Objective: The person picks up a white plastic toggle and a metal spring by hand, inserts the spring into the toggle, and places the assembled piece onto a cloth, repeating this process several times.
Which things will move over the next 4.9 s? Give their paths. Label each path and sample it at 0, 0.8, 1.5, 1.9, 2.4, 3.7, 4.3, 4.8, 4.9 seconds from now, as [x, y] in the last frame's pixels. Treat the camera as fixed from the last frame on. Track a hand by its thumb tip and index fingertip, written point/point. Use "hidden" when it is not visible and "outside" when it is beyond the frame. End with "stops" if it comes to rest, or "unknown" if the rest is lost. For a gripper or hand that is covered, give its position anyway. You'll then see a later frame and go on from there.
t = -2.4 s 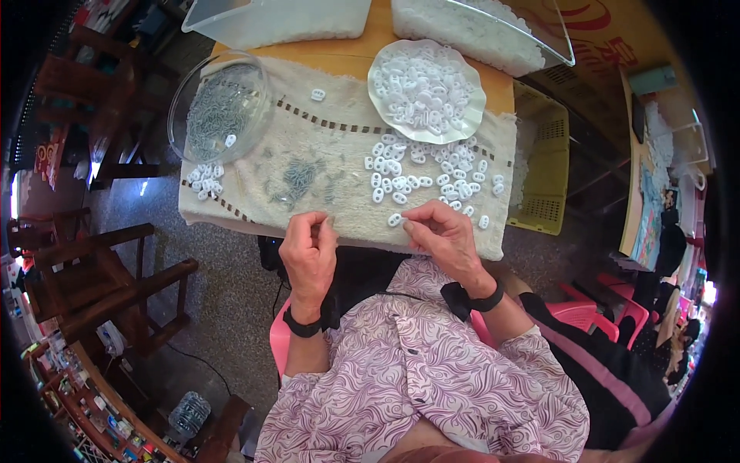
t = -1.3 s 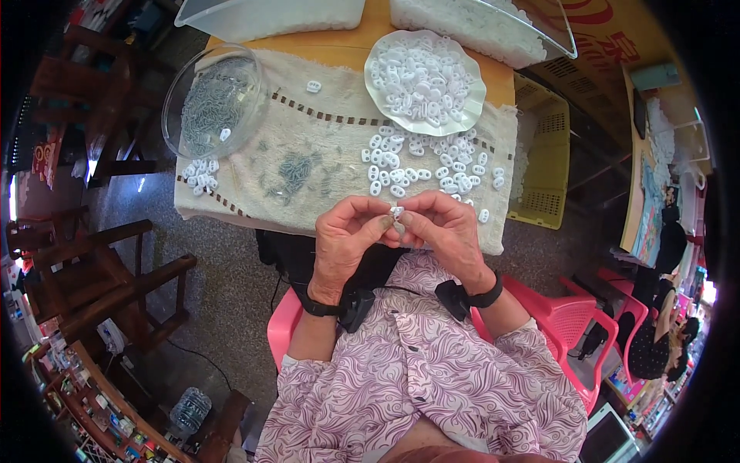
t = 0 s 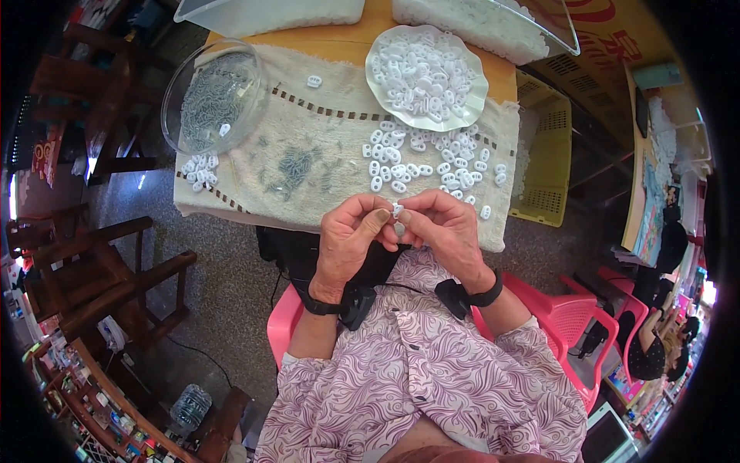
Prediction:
white oval plastic toggle shell: [397, 208] [397, 208] [397, 208] [397, 208] [397, 208] [381, 213] [384, 212] stops
translucent plastic toggle insert: hidden [399, 230] [404, 225] [406, 226] [421, 204] [412, 216] [405, 215] stops
left hand: [385, 212]/[391, 209] [389, 210]/[393, 212] [393, 207]/[395, 207] [398, 208]/[398, 210] [372, 203]/[378, 197] [377, 221]/[384, 196] [388, 224]/[387, 195] [394, 225]/[390, 198] [394, 225]/[391, 198]

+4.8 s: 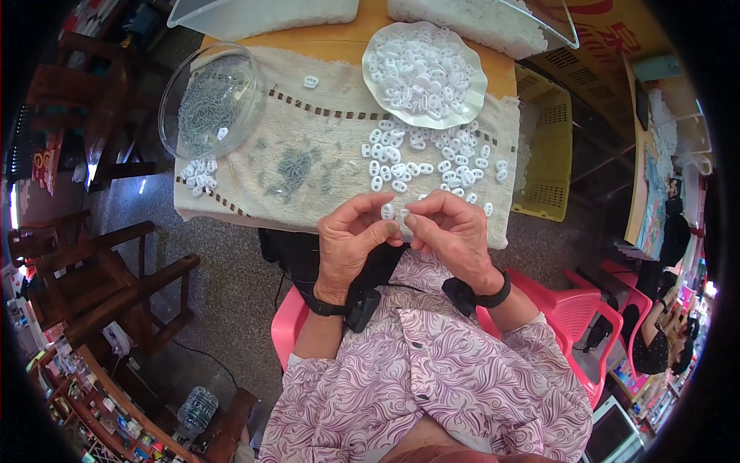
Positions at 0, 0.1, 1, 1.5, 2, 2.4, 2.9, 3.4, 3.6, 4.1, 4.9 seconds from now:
white oval plastic toggle shell: [387, 212] [389, 212] [385, 212] [388, 214] [392, 214] [393, 215] [394, 215] [398, 217] [397, 217] [398, 220] [396, 232]
left hand: [395, 225]/[391, 198] [396, 225]/[392, 198] [394, 226]/[390, 200] [396, 227]/[392, 201] [399, 227]/[396, 200] [401, 228]/[397, 200] [401, 227]/[398, 202] [405, 230]/[403, 204] [404, 229]/[402, 205] [403, 232]/[402, 209] [397, 244]/[402, 223]
right hand: [412, 220]/[411, 213] [412, 220]/[411, 214] [413, 219]/[412, 214] [413, 220]/[412, 214] [413, 219]/[412, 214] [412, 220]/[411, 213] [413, 219]/[411, 214] [413, 218]/[411, 213] [414, 218]/[411, 214] [415, 220]/[412, 216] [406, 233]/[409, 231]

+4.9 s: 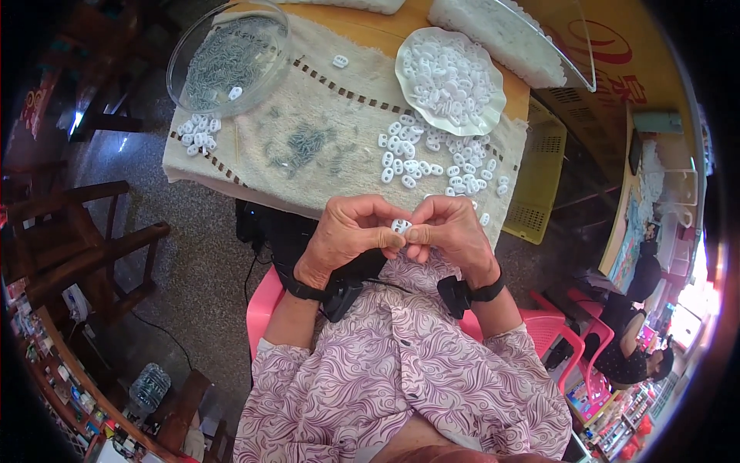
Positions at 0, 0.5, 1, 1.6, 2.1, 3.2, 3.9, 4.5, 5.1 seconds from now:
right hand: [410, 228]/[412, 227] [408, 232]/[411, 231] [420, 231]/[420, 230] stops

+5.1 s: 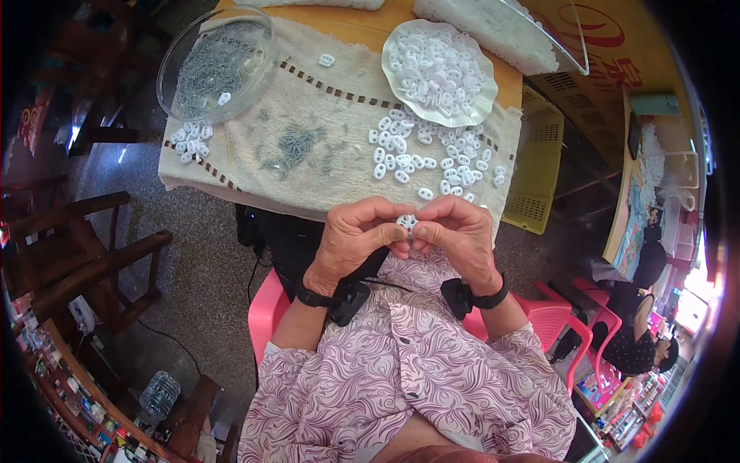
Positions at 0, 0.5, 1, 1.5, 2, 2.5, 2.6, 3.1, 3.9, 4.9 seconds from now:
white oval plastic toggle shell: [406, 222] [404, 227] [405, 229] [412, 211] [377, 131] hidden hidden hidden hidden hidden
left hand: [403, 230]/[411, 211] [402, 234]/[410, 217] [404, 235]/[411, 221] [413, 223]/[419, 200] [385, 140]/[388, 123] outside outside [456, 203]/[443, 153] [482, 281]/[480, 260] [401, 167]/[401, 148]
right hand: [420, 226]/[419, 216] [415, 229]/[420, 221] [415, 230]/[421, 226] [429, 206]/[425, 206] [425, 204]/[418, 204] [422, 216]/[416, 215] [424, 207]/[417, 207] [469, 142]/[457, 145] [466, 146]/[466, 143] [474, 148]/[472, 137]

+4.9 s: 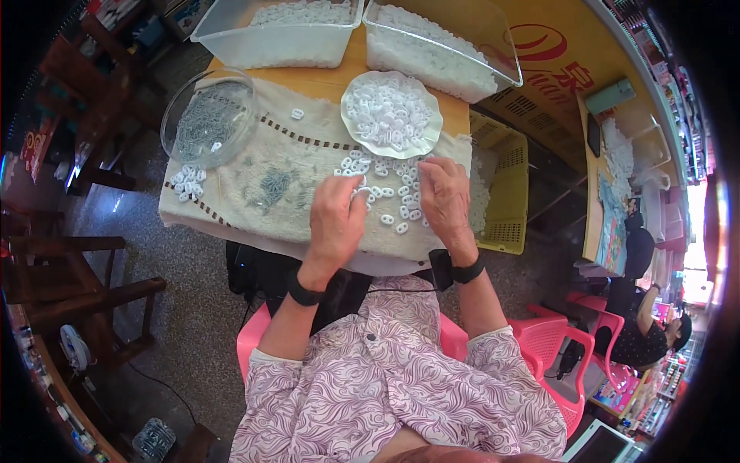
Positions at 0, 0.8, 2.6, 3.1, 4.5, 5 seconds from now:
left hand: [364, 199]/[362, 183] [384, 174]/[385, 162] [389, 201]/[394, 188] [366, 182]/[367, 167] [364, 219]/[363, 204] [359, 221]/[360, 208]
right hand: [428, 176]/[425, 166] [425, 174]/[421, 150] [444, 155]/[439, 145] [437, 144]/[440, 143] [410, 176]/[413, 172] [416, 178]/[415, 179]

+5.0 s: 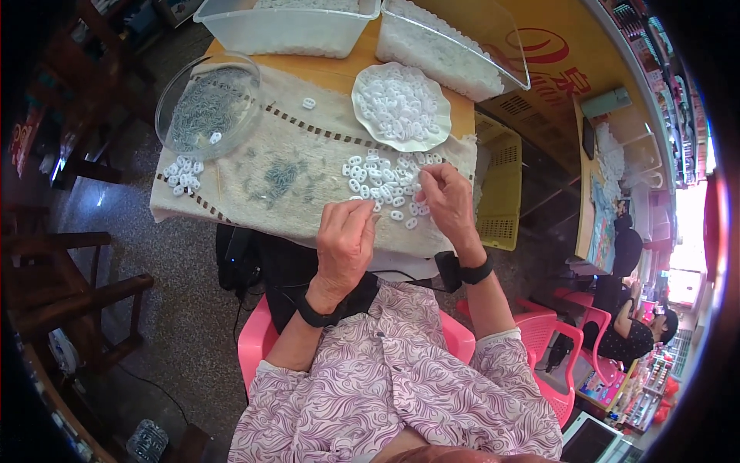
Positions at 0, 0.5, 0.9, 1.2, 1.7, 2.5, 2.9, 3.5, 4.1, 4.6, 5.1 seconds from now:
translucent plastic toggle insert: hidden [402, 205] [384, 233] [375, 228] [364, 227] [376, 217] stops
small metal spring: hidden hidden hidden hidden hidden hidden hidden hidden [304, 188] [363, 214] [368, 220]
left hand: [369, 217]/[371, 204] [377, 214]/[379, 205] [376, 219]/[378, 219] [367, 224]/[372, 225] [352, 223]/[359, 227] [308, 200]/[306, 195] [302, 198]/[305, 188] [310, 191]/[303, 189] [300, 188]/[298, 186] [354, 214]/[354, 204] [361, 221]/[360, 208]
right hand: [425, 175]/[423, 175] [411, 194]/[404, 200] [393, 217]/[388, 217] [383, 226]/[380, 217] [375, 230]/[371, 219] [383, 221]/[383, 218] [383, 223]/[383, 218] [382, 223]/[385, 221] [384, 224]/[383, 220] [384, 220]/[379, 216] [383, 219]/[379, 215]

